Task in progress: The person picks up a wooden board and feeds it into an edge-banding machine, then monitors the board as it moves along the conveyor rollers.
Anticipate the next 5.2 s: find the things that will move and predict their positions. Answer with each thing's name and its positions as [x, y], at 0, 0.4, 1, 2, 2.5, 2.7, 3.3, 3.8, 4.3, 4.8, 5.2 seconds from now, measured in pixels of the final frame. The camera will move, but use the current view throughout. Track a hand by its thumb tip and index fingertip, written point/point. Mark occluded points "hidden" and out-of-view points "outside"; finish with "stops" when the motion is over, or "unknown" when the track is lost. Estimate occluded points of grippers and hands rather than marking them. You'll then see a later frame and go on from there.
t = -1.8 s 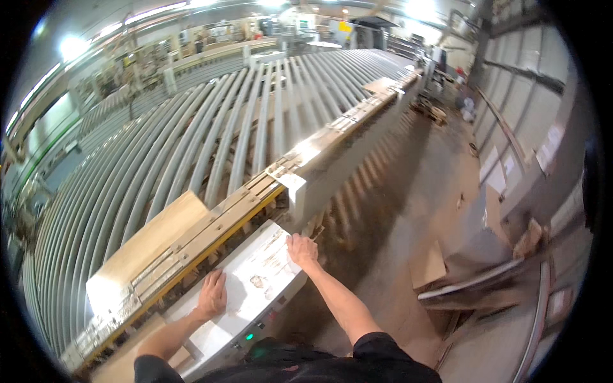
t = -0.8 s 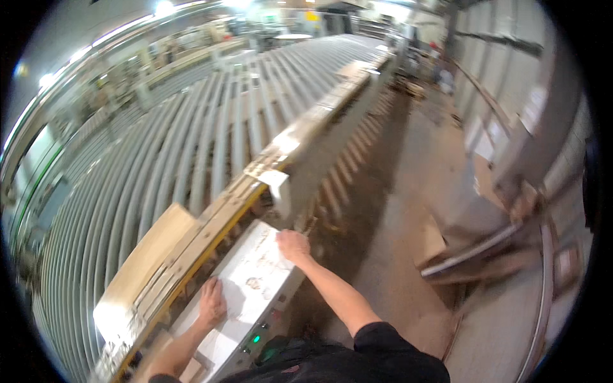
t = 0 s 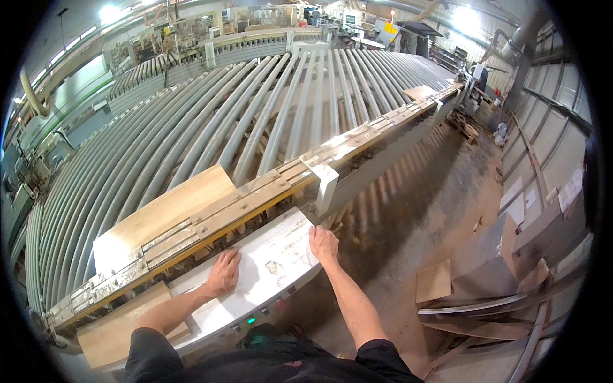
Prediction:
left hand: [235, 268]/[240, 256] [236, 269]/[240, 256] [235, 270]/[239, 256] [233, 268]/[238, 256] [232, 271]/[237, 256] [238, 274]/[240, 256] [242, 283]/[243, 275] [183, 299]/[179, 287] [181, 297]/[173, 284] [185, 296]/[177, 282] [169, 307]/[164, 294]
right hand: [312, 228]/[318, 234] [312, 228]/[317, 234] [312, 228]/[318, 234] [309, 228]/[314, 234] [310, 229]/[314, 235] [315, 229]/[319, 234] [320, 223]/[326, 225] [323, 223]/[329, 224] [324, 221]/[329, 220] [324, 222]/[327, 218] [310, 233]/[312, 234]

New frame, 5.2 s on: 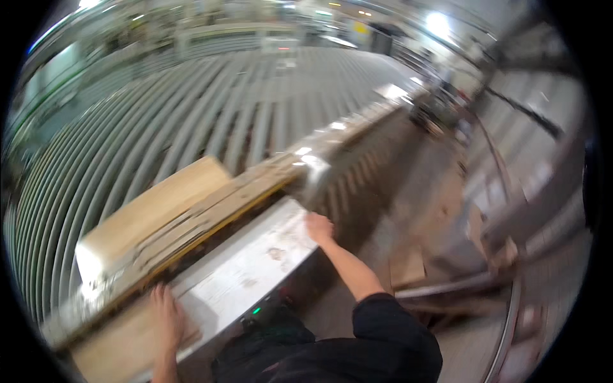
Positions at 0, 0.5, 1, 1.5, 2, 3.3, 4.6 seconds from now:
right hand: [314, 220]/[315, 221] [319, 216]/[322, 222] [319, 216]/[322, 222] [320, 216]/[324, 222] [321, 217]/[325, 222] [326, 218]/[328, 223] [318, 216]/[321, 222]

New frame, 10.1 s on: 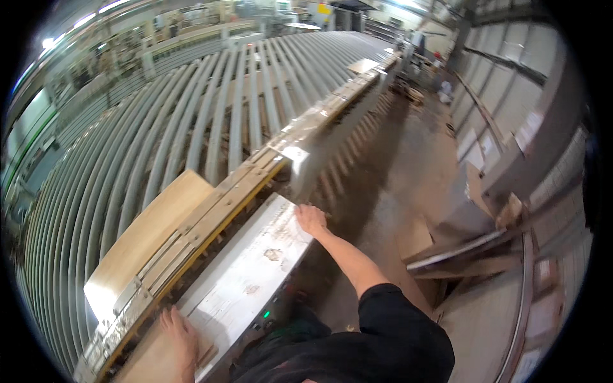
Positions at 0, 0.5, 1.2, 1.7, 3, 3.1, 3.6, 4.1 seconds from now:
right hand: [298, 207]/[303, 213] [297, 207]/[303, 213] [297, 208]/[302, 212] [297, 207]/[303, 212] [292, 297]/[294, 289] [291, 299]/[295, 291] [284, 300]/[277, 306] [280, 305]/[277, 307]

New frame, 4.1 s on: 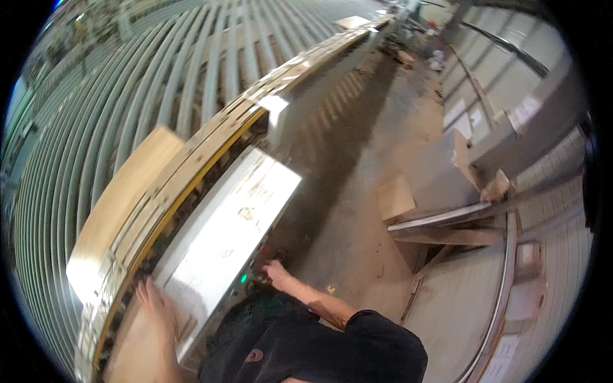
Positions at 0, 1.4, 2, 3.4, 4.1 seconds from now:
light wooden board: [139, 345] [132, 354] [143, 366] [47, 314] [48, 319]
left hand: [159, 292]/[149, 277] [170, 357]/[169, 367] [179, 356]/[181, 356] [52, 316]/[58, 318] [62, 312]/[54, 305]
right hand: [262, 266]/[258, 268] [178, 288]/[160, 266] [193, 305]/[178, 290] [188, 286]/[183, 277] [185, 287]/[183, 277]

